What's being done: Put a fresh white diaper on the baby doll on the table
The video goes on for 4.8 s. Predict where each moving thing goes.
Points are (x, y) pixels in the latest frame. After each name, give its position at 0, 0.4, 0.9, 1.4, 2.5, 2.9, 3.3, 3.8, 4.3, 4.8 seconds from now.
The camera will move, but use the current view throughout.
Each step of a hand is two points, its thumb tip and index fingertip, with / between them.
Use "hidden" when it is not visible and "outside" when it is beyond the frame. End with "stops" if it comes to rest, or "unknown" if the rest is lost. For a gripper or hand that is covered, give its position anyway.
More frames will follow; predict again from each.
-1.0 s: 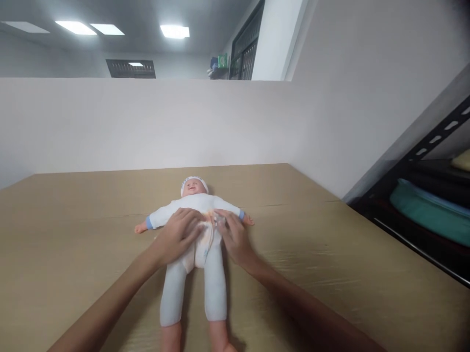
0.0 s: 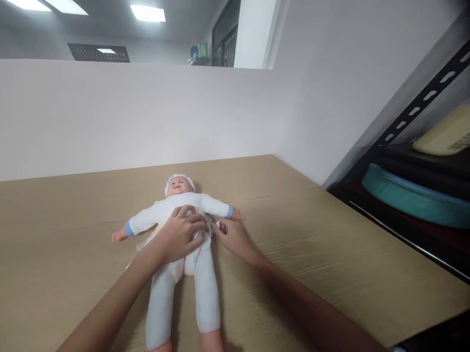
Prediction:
white patterned diaper: (187, 252) (187, 252) (186, 252) (184, 252) (182, 249) (182, 247) (178, 244) (179, 249) stops
left hand: (200, 234)/(208, 233) (199, 233)/(208, 232) (198, 233)/(207, 229) (205, 231)/(205, 231) (200, 216)/(204, 211) (191, 216)/(204, 206) (154, 214)/(158, 215) (143, 256)/(133, 261) (147, 235)/(145, 249) (160, 224)/(156, 241)
right hand: (214, 225)/(223, 233) (214, 227)/(223, 237) (212, 223)/(216, 234) (213, 222)/(216, 234) (205, 216)/(205, 225) (204, 227)/(194, 223) (204, 229)/(194, 225) (152, 258)/(149, 255) (150, 264)/(151, 254) (157, 257)/(157, 222)

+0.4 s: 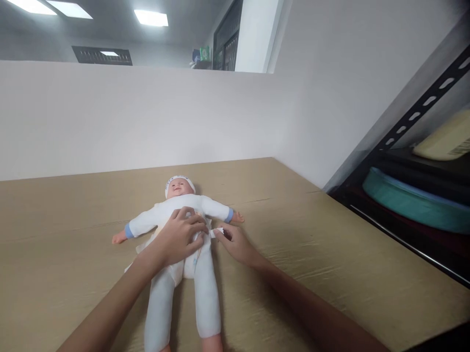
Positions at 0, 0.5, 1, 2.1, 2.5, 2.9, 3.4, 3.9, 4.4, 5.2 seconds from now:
white patterned diaper: (187, 255) (186, 255) (184, 255) (182, 252) (183, 249) (178, 246) (179, 251) stops
left hand: (200, 236)/(208, 235) (199, 235)/(207, 232) (206, 233)/(205, 234) (200, 219)/(205, 214) (192, 219)/(205, 208) (154, 216)/(159, 216) (142, 258)/(132, 264) (147, 237)/(144, 251) (160, 226)/(156, 243) (175, 227)/(169, 236)
right hand: (215, 230)/(223, 240) (212, 226)/(216, 237) (214, 225)/(217, 237) (205, 218)/(206, 228) (204, 230)/(194, 226) (205, 231)/(194, 227) (152, 261)/(149, 258) (149, 267)/(151, 257) (157, 259)/(157, 224) (166, 257)/(156, 216)

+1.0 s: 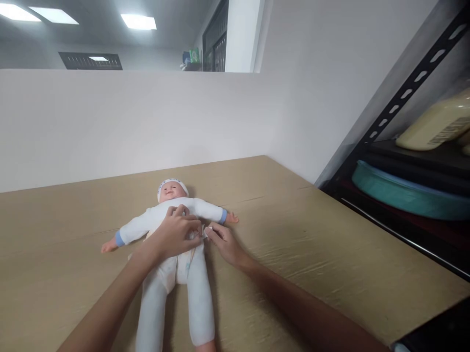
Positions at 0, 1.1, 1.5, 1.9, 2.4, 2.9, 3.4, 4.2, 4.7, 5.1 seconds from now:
white patterned diaper: (177, 260) (175, 257) (175, 255) (171, 252) (172, 257) (172, 258) (171, 257) (173, 255) (173, 257) (173, 252)
left hand: (198, 237)/(198, 237) (192, 222)/(197, 217) (184, 223)/(196, 211) (144, 223)/(150, 223) (135, 267)/(124, 274) (137, 245)/(135, 259) (150, 233)/(147, 251) (166, 232)/(160, 242) (167, 235)/(165, 236) (152, 242)/(162, 235)
right hand: (206, 228)/(210, 239) (198, 221)/(198, 231) (196, 233)/(186, 230) (197, 235)/(186, 231) (142, 269)/(139, 267) (140, 276)/(142, 265) (148, 267)/(147, 231) (158, 264)/(146, 222) (157, 265)/(145, 226) (193, 233)/(187, 220)

